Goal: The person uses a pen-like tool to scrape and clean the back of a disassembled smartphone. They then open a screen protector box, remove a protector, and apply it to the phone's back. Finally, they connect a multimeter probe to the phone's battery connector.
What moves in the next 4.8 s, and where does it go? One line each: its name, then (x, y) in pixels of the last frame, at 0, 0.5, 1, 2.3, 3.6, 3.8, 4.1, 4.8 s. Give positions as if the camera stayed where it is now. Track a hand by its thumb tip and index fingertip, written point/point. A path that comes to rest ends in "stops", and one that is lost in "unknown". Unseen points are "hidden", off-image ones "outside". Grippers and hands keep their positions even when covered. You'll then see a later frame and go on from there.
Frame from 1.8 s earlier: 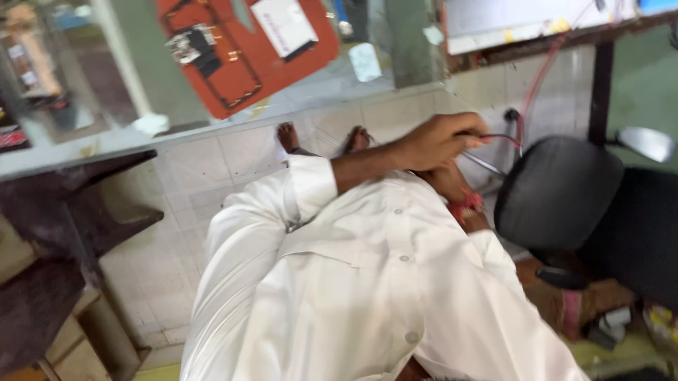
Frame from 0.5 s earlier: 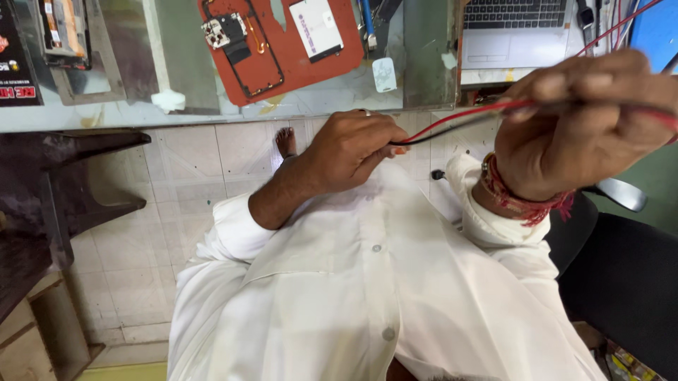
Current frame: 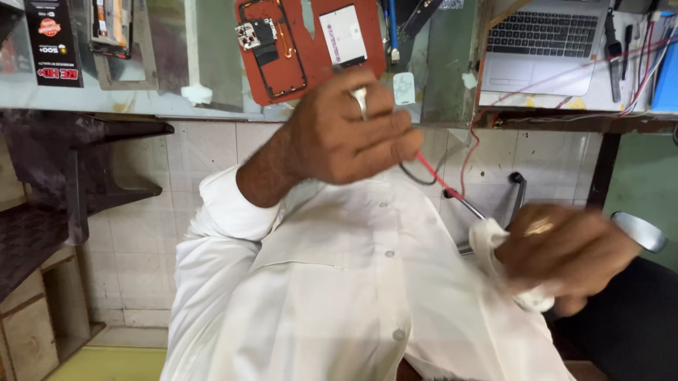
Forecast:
red-tipped multimeter probe with red lead: (409, 150) (404, 171) (374, 127) (350, 95) (373, 97) (383, 95) (389, 91) (387, 100)
black multimeter probe with black lead: (396, 159) (362, 186) (314, 94) (312, 81) (310, 84) (309, 87) (317, 92) (324, 101)
left hand: (409, 139)/(412, 134) (373, 185)/(394, 175) (326, 90)/(372, 56) (329, 79)/(334, 73) (323, 76)/(320, 74) (322, 80)/(319, 77) (327, 80)/(323, 79) (335, 89)/(330, 87)
right hand: (515, 288)/(476, 257) (380, 135)/(375, 123) (354, 105)/(366, 91) (337, 86)/(342, 74) (351, 84)/(360, 76) (358, 88)/(366, 79) (359, 84)/(368, 78) (356, 90)/(360, 81)

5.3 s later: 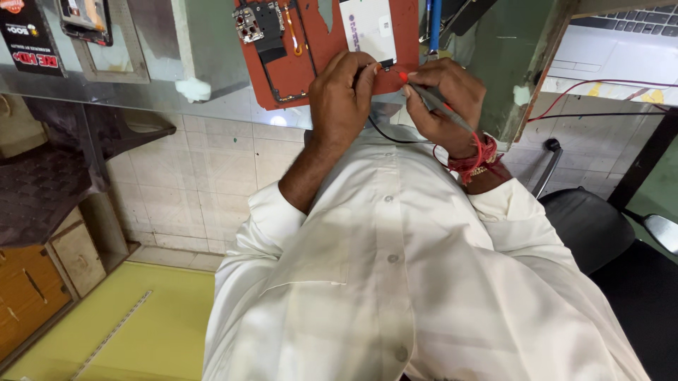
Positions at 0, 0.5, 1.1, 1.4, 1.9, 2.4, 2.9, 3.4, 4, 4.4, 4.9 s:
red-tipped multimeter probe with red lead: (433, 101) (423, 98) (432, 80) (428, 81) (426, 81) (425, 83) (423, 83) (413, 80) stops
black multimeter probe with black lead: (359, 78) (373, 38) (387, 17) (386, 18) (383, 21) (384, 22) (383, 22) stops
left hand: (372, 62)/(370, 63) (390, 19)/(385, 19) outside outside outside outside/(392, 1) outside/(393, 2) (404, 1)/(390, 3) (404, 3)/(392, 5) stops
right hand: (406, 85)/(415, 76) (402, 76)/(412, 68) (418, 47)/(430, 46) (413, 46)/(425, 48) (410, 45)/(422, 47) (409, 47)/(421, 50) (408, 46)/(419, 49) (403, 46)/(413, 45) stops

